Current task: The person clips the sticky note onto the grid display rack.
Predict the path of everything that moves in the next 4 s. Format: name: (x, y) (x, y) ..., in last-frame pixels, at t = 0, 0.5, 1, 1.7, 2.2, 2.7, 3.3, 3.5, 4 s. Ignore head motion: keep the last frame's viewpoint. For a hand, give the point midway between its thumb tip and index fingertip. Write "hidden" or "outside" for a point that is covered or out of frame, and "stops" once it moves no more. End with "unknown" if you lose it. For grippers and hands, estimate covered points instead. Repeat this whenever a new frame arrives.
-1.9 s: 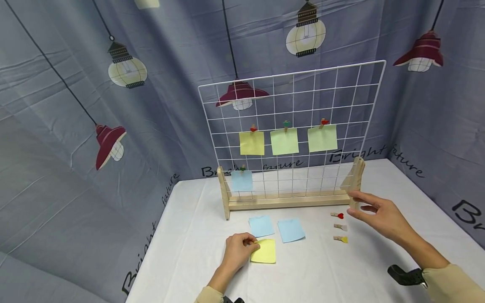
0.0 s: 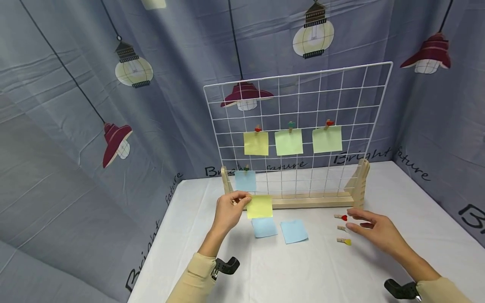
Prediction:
wooden clip with yellow heart: (345, 242) (345, 242) (345, 242) (343, 240) (343, 240) (341, 222) (334, 204) (332, 199) (313, 190)
right hand: (353, 218) (355, 231) (356, 237) (353, 240) (354, 239) (352, 223) (341, 202) (338, 196) (321, 189)

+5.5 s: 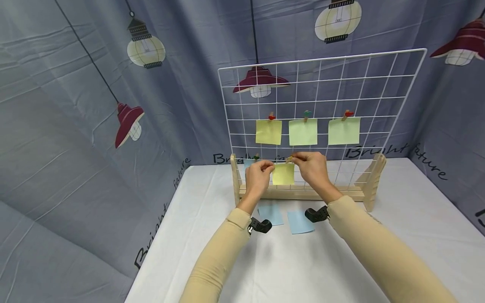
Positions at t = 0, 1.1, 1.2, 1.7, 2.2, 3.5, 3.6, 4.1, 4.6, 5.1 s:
left hand: (281, 165) (282, 162) (281, 163) (280, 167) (283, 174) (266, 193) (266, 195) (268, 206) (268, 212) (267, 212)
right hand: (297, 157) (293, 156) (293, 155) (298, 162) (312, 172) (351, 195) (351, 195) (351, 199) stops

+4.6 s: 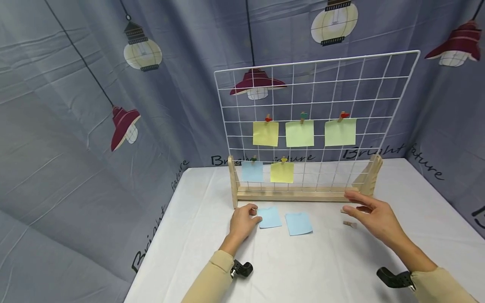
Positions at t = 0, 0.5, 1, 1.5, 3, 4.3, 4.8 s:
blue sticky note: (269, 217) (269, 217) (266, 215) (262, 206) (265, 201) (274, 201) (285, 196)
wooden clip with pale heart: (349, 224) (349, 224) (349, 224) (349, 224) (349, 223) (345, 204) (332, 187)
left hand: (266, 213) (265, 214) (261, 208) (259, 197) (261, 193) (271, 193) (282, 187)
right hand: (350, 200) (350, 201) (354, 201) (354, 202) (358, 223) (352, 202) (340, 185)

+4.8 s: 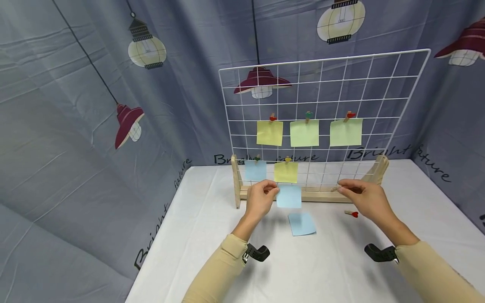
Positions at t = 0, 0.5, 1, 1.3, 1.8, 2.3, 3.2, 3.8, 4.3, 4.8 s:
blue sticky note: (289, 196) (305, 188) (317, 183) (320, 178) (319, 174) stops
wooden clip with pale heart: (336, 188) (328, 177) (328, 168) (327, 164) (324, 161) stops
left hand: (285, 187) (302, 179) (314, 173) (316, 170) (316, 166) (315, 166) (300, 190) (293, 193) (283, 193) (295, 208)
right hand: (345, 186) (337, 175) (337, 165) (336, 161) (333, 158) (330, 157) (348, 175) (353, 186) (362, 192) (365, 195)

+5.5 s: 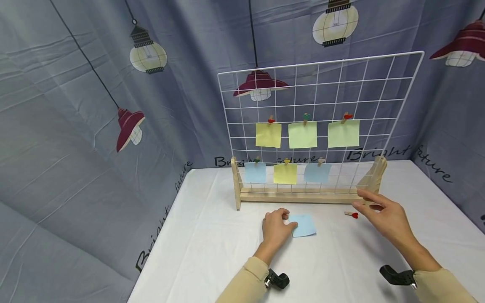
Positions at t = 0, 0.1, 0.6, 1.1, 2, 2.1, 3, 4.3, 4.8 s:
blue sticky note: (303, 225) (303, 225) (303, 225) (300, 224) (289, 200) stops
wooden clip with red heart: (352, 215) (352, 215) (352, 215) (352, 215) (352, 215) (352, 215) (352, 215) (353, 215) (357, 202)
left hand: (299, 218) (300, 219) (301, 222) (299, 218) (286, 194) (284, 192) (282, 192) (283, 192) (287, 192)
right hand: (363, 197) (363, 197) (361, 199) (361, 198) (363, 201) (363, 202) (364, 212) (363, 215) (367, 204)

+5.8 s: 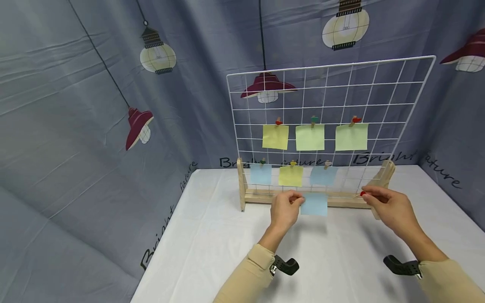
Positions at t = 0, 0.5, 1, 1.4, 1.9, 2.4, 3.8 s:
blue sticky note: (314, 204) (338, 201) (353, 192) (359, 186) (356, 180) (360, 177) (356, 176)
wooden clip with red heart: (361, 194) (364, 191) (364, 181) (368, 174) (364, 167) (363, 165) (361, 163)
left hand: (311, 197) (334, 192) (349, 183) (354, 178) (351, 173) (354, 170) (351, 175)
right hand: (368, 192) (371, 184) (374, 181) (381, 173) (376, 166) (372, 164) (368, 168)

